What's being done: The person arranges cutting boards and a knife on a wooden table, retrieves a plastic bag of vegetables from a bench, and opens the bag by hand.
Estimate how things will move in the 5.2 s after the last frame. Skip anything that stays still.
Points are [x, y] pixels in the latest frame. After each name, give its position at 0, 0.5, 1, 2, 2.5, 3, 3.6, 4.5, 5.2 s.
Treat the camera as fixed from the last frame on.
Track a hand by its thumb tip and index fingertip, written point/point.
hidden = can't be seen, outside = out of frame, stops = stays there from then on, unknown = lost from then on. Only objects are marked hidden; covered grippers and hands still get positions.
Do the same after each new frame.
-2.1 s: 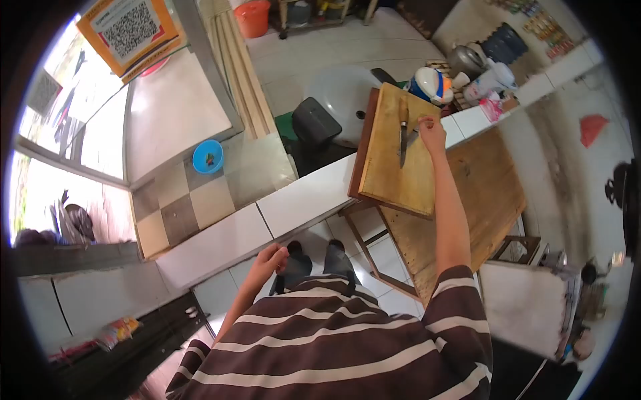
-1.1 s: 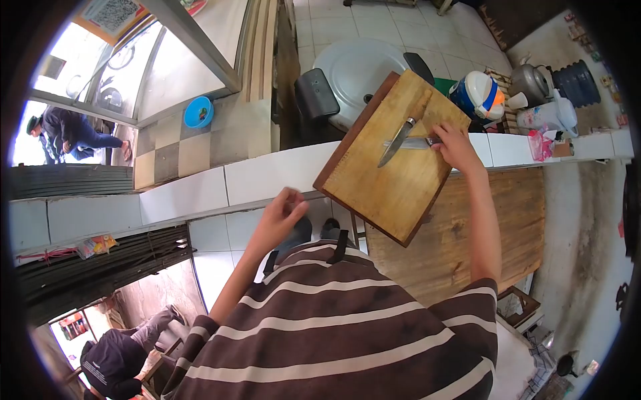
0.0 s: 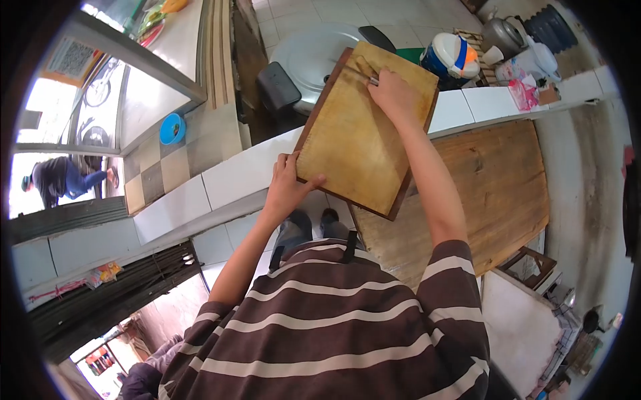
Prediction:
light wooden cutting board: [367, 130] [371, 129] [369, 128] [446, 228] [435, 243] [437, 234] [435, 235] stops
dark brown cutting board: [322, 102] [322, 102] [322, 102] [322, 102] [322, 102] [322, 102] [322, 102] [322, 102] [367, 132]
wooden-handled knife: [373, 78] [435, 131] [432, 130] [493, 272] [463, 269] [455, 257] [449, 260] [444, 232] [449, 237]
all-steel knife: [367, 77] [449, 121] [446, 126] [503, 275] [467, 273] [466, 257] [463, 247] [437, 209] [422, 279]
left hand: [322, 179]/[298, 153] [329, 145]/[311, 125] [340, 118]/[324, 115] [431, 227]/[412, 206] [429, 249]/[407, 224] [429, 239]/[412, 214] [423, 237]/[410, 214] [341, 204]/[348, 194] [344, 180]/[346, 170]
right hand: [367, 81]/[383, 79] [428, 129]/[431, 135] [426, 129]/[424, 139] [490, 269]/[490, 260] [465, 266]/[464, 262] [462, 254]/[465, 252] [457, 252]/[462, 251] [442, 223]/[450, 211] [417, 294]/[429, 286]

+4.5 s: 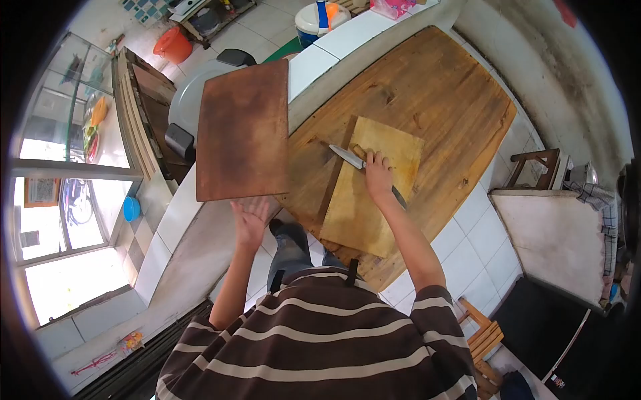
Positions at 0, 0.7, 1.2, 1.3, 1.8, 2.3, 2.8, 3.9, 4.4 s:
dark brown cutting board: [242, 132] [247, 135] [272, 171] [291, 186] [447, 279] [487, 266] [507, 192] [472, 143] [461, 149]
all-steel knife: [354, 159] [362, 235] [384, 300] [407, 304] [500, 316] [525, 291] [543, 219] [512, 142] [507, 140]
left hand: [235, 201]/[248, 191] [226, 181]/[232, 172] [223, 232]/[230, 216] [237, 247]/[245, 228] [406, 310]/[409, 294] [470, 286]/[471, 271] [491, 217]/[484, 208] [472, 193]/[462, 186] [454, 202]/[445, 194]
right hand: [370, 169]/[371, 154] [364, 253]/[372, 239] [372, 294]/[375, 286] [392, 301]/[393, 292] [500, 313]/[488, 303] [522, 283]/[515, 281] [539, 213]/[534, 215] [504, 141]/[502, 144] [501, 139]/[502, 145]

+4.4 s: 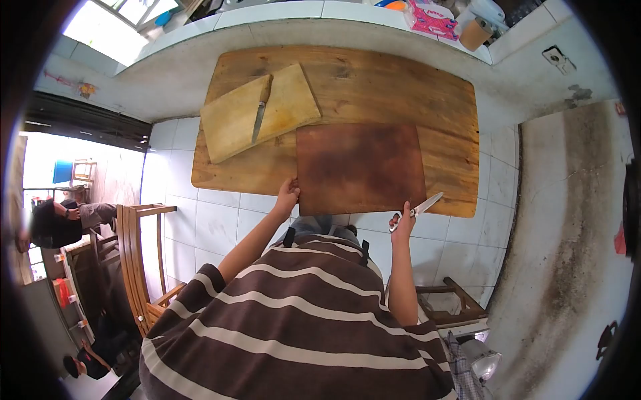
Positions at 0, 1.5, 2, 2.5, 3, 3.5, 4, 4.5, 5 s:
light wooden cutting board: [259, 112] [260, 110] [266, 81] [267, 74] [267, 67] stops
dark brown cutting board: [361, 168] [361, 174] [360, 175] [347, 165] [339, 160] [334, 151] [333, 146] [333, 146] [322, 150]
all-steel knife: [416, 210] [412, 216] [411, 216] [392, 212] [385, 208] [386, 197] [401, 186] [397, 168] [385, 174]
left hand: [297, 188]/[300, 176] [265, 142]/[259, 113] [263, 110]/[264, 82] [261, 100]/[265, 73] [259, 93]/[266, 66] [266, 136]/[253, 122] [276, 163]/[266, 157] [279, 169]/[264, 160] [272, 173]/[257, 165]
right hand: [408, 201]/[406, 210] [410, 202]/[407, 206] [409, 202]/[404, 207] [389, 197]/[388, 201] [380, 192]/[376, 197] [375, 186]/[372, 195] [391, 185]/[388, 193] [391, 170]/[392, 166] [381, 175]/[381, 170]

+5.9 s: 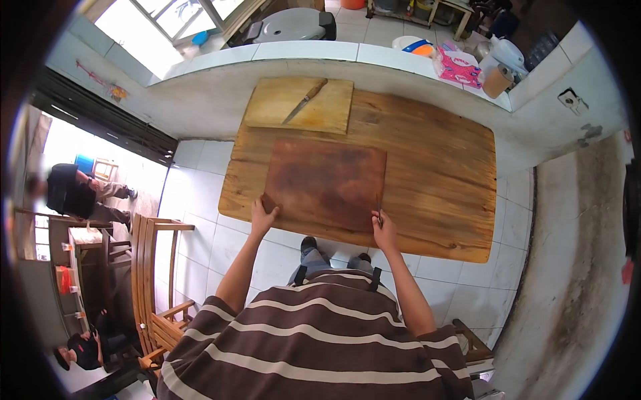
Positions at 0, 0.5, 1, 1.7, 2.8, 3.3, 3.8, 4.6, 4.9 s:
light wooden cutting board: [299, 104] [299, 104] [299, 104] [299, 104] [300, 105] [309, 105] [366, 115] [438, 134] [443, 134]
dark brown cutting board: [325, 187] [308, 180] stops
all-steel knife: [381, 214] [338, 188] [313, 177] [299, 170] stops
left hand: [277, 208]/[262, 194] [266, 206]/[258, 193] [261, 215]/[256, 203] [262, 205]/[254, 200] [249, 119]/[248, 116] [257, 120]/[257, 114] [308, 124]/[308, 118] [392, 136]/[391, 130] [397, 137]/[394, 130]
right hand: [373, 216]/[374, 212] [349, 204]/[355, 196] [325, 193]/[327, 182] [352, 204]/[362, 188] [340, 121]/[354, 121] [354, 119]/[362, 124] [414, 134]/[420, 140] [480, 160]/[483, 164] [485, 164]/[489, 166]

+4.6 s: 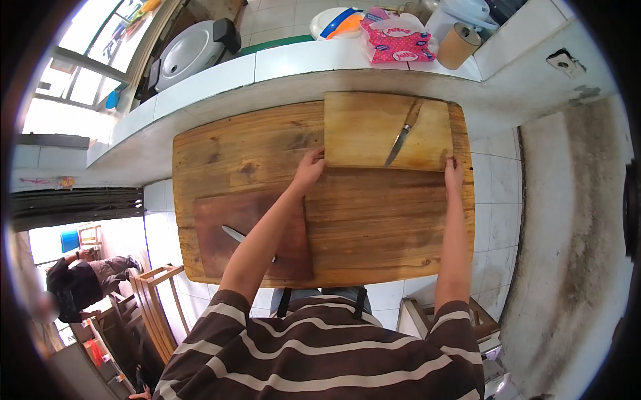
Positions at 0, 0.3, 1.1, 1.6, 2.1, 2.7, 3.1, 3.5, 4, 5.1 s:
dark brown cutting board: [248, 236] [248, 236] [252, 238] [248, 237] [242, 223] [239, 214] stops
left hand: [325, 160]/[325, 149] [332, 162]/[328, 149] [218, 273]/[196, 249] [217, 283]/[194, 253] [205, 265]/[188, 237] [204, 257]/[188, 234] [198, 257]/[183, 241] [201, 324]/[206, 327] [216, 393]/[222, 391] outside
right hand: [448, 154]/[453, 154] [455, 157]/[461, 155] [300, 254]/[311, 238] [297, 257]/[313, 245] [293, 241]/[308, 230] [286, 234]/[304, 220] [284, 249]/[292, 241] [224, 334]/[222, 332] [215, 391]/[219, 390] outside

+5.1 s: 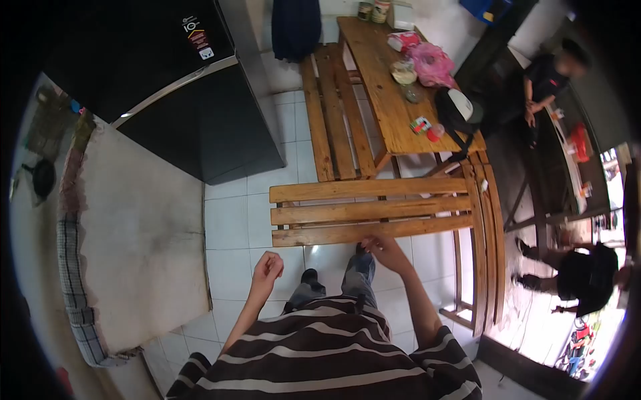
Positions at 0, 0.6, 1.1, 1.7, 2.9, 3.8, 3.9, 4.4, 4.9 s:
clear plastic bag of vegetables: [404, 72] [404, 72] [401, 70] [386, 64] [230, 375] outside outside outside outside
left hand: [281, 260]/[279, 263] [322, 215]/[324, 224] [324, 238]/[328, 246] [318, 234]/[323, 241] [216, 386]/[201, 380] outside outside outside outside
right hand: [367, 242]/[362, 239] [414, 91]/[408, 79] [411, 68]/[406, 63] [398, 55]/[391, 45] [218, 369]/[212, 384] outside outside outside outside

